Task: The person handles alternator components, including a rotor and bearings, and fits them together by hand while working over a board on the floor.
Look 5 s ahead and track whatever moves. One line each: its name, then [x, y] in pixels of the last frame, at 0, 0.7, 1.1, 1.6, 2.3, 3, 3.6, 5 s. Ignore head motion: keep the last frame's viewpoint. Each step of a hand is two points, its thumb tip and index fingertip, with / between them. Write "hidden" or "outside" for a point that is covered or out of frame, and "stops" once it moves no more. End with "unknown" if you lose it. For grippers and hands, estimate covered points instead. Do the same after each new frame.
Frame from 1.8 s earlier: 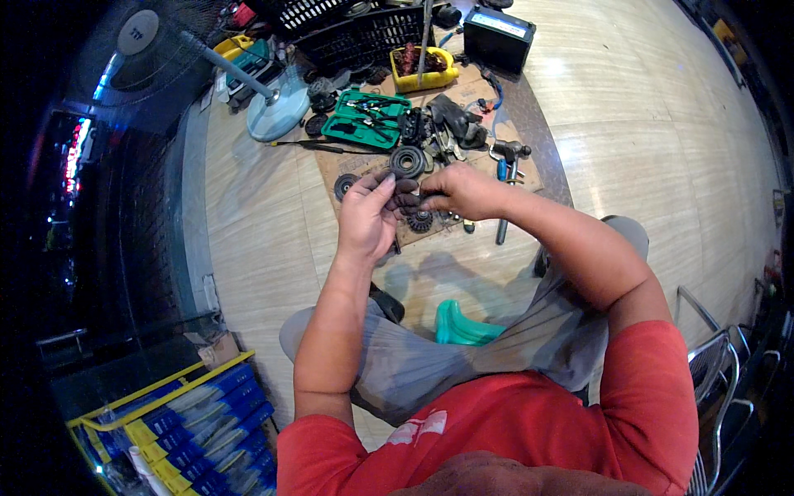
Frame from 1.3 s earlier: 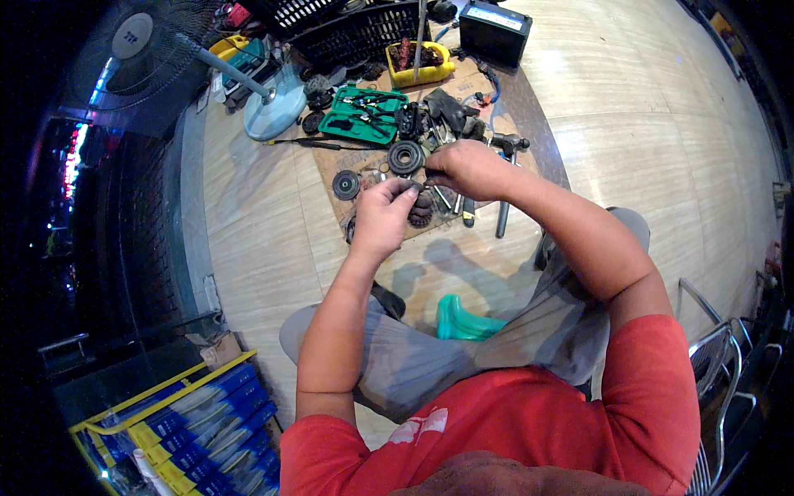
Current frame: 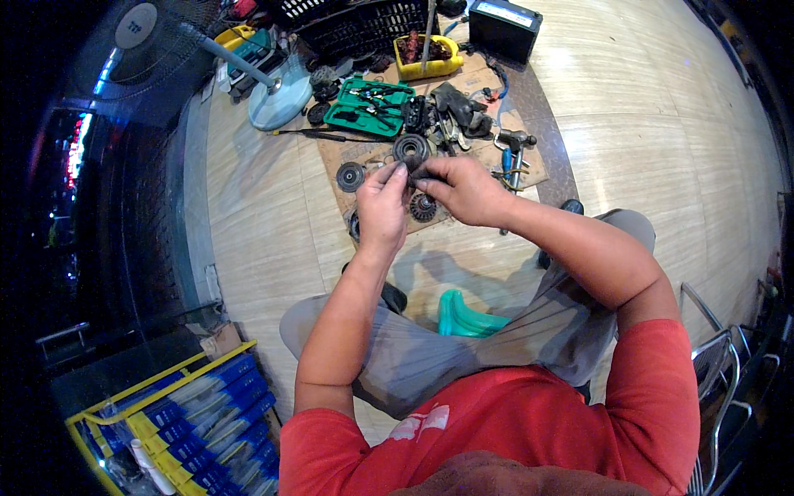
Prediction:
small dark metal part: [411, 172] [391, 162] [386, 161] [424, 182] [417, 178] [386, 164] [407, 173] [432, 186]
left hand: [401, 168]/[412, 160] [385, 163]/[392, 150] [377, 164]/[389, 152] [416, 185]/[428, 178] [412, 179]/[417, 176] [381, 167]/[386, 158] [396, 172]/[407, 162] [431, 199]/[429, 192]
right hand: [423, 187]/[419, 179] [420, 194]/[418, 185] [419, 196]/[418, 186] [442, 183]/[447, 175] [429, 186]/[438, 181] [414, 199]/[416, 191] [428, 205]/[423, 195] [435, 181]/[446, 175]

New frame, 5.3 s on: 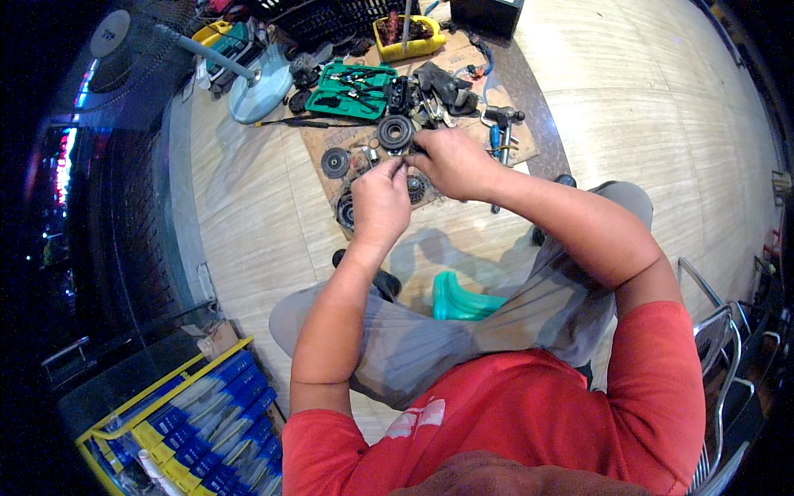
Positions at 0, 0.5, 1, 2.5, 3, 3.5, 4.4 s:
small dark metal part: [406, 159] [394, 149] [378, 144] [398, 153] [354, 141] [372, 146] [400, 158]
left hand: [404, 167]/[401, 160] [386, 149]/[388, 138] [369, 148]/[376, 136] [390, 158]/[398, 142] [352, 146]/[357, 134] [365, 152]/[378, 141] [395, 162]/[400, 160]
right hand: [412, 161]/[424, 157] [404, 176]/[413, 171] [397, 175]/[401, 163] [397, 175]/[392, 156] [398, 172]/[402, 160] [404, 185]/[399, 175] [408, 158]/[420, 155]

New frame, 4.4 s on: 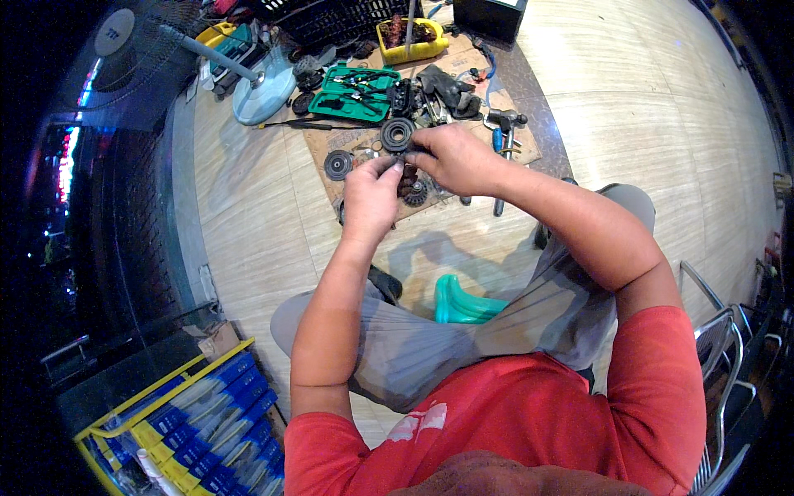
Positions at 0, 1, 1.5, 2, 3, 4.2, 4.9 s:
small dark metal part: [403, 160] [356, 144] [354, 145] [378, 152] [394, 158] [384, 157] [419, 180]
left hand: [398, 164]/[403, 162] [354, 150]/[361, 139] [353, 149]/[360, 139] [370, 154]/[381, 145] [389, 160]/[393, 154] [375, 158]/[384, 145] [414, 186]/[415, 177]
right hand: [411, 160]/[424, 157] [396, 185]/[405, 181] [400, 181]/[407, 172] [409, 182]/[412, 173] [406, 169]/[411, 163] [408, 188]/[412, 178] [425, 159]/[428, 149]

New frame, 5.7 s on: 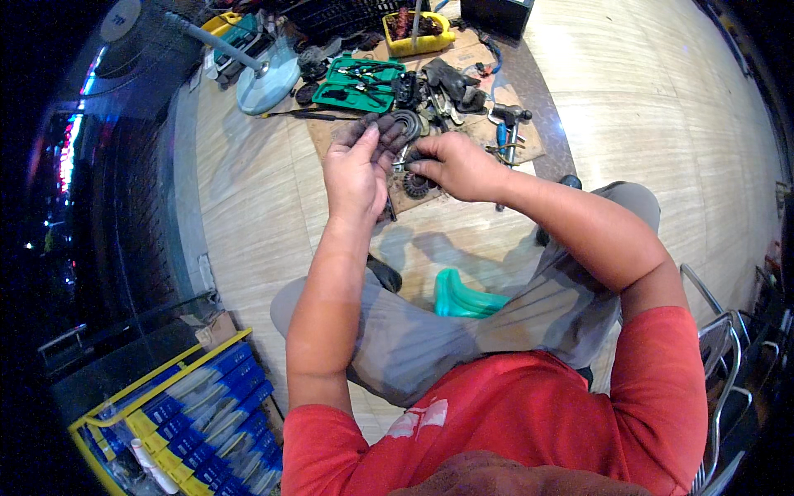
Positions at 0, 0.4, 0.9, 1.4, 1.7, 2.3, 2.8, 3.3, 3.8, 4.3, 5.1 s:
small dark metal part: [376, 124] [347, 114] [287, 115] [220, 158] [203, 191] [290, 144] [412, 146] [431, 156] [371, 122] [400, 142] [397, 136]
left hand: [373, 128]/[377, 117] [345, 119]/[349, 111] [282, 121]/[289, 109] [219, 164]/[222, 151] [200, 196]/[201, 184] [285, 151]/[288, 139] [400, 153]/[410, 136] [424, 163]/[436, 147] [368, 127]/[371, 112] [391, 145]/[402, 128] [389, 134]/[395, 123]
right hand: [413, 171]/[413, 162] [408, 167]/[407, 170] [408, 177]/[411, 178] [458, 186]/[467, 185] [480, 187]/[486, 182] [477, 185]/[464, 136] [433, 133]/[415, 125] [426, 137]/[424, 141] [411, 156]/[408, 163] [429, 168]/[425, 158] [413, 149]/[419, 141]

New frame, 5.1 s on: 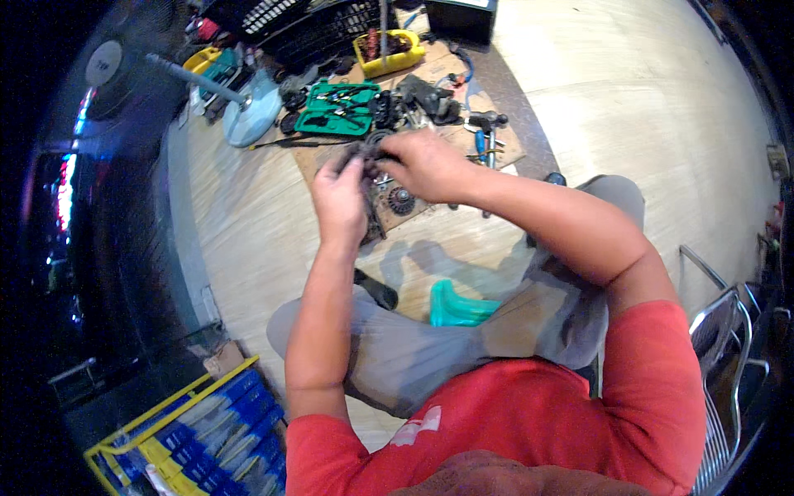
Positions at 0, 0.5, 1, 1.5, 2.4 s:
small dark metal part: [366, 157] [306, 145] [340, 154] [379, 159] [399, 170]
left hand: [358, 157]/[363, 145] [302, 152]/[305, 141] [333, 161]/[340, 149] [373, 166]/[381, 158] [397, 173]/[395, 173]
right hand: [381, 168]/[386, 160] [377, 176]/[379, 165] [379, 156]/[372, 144] [380, 157]/[383, 150] [391, 134]/[397, 137]

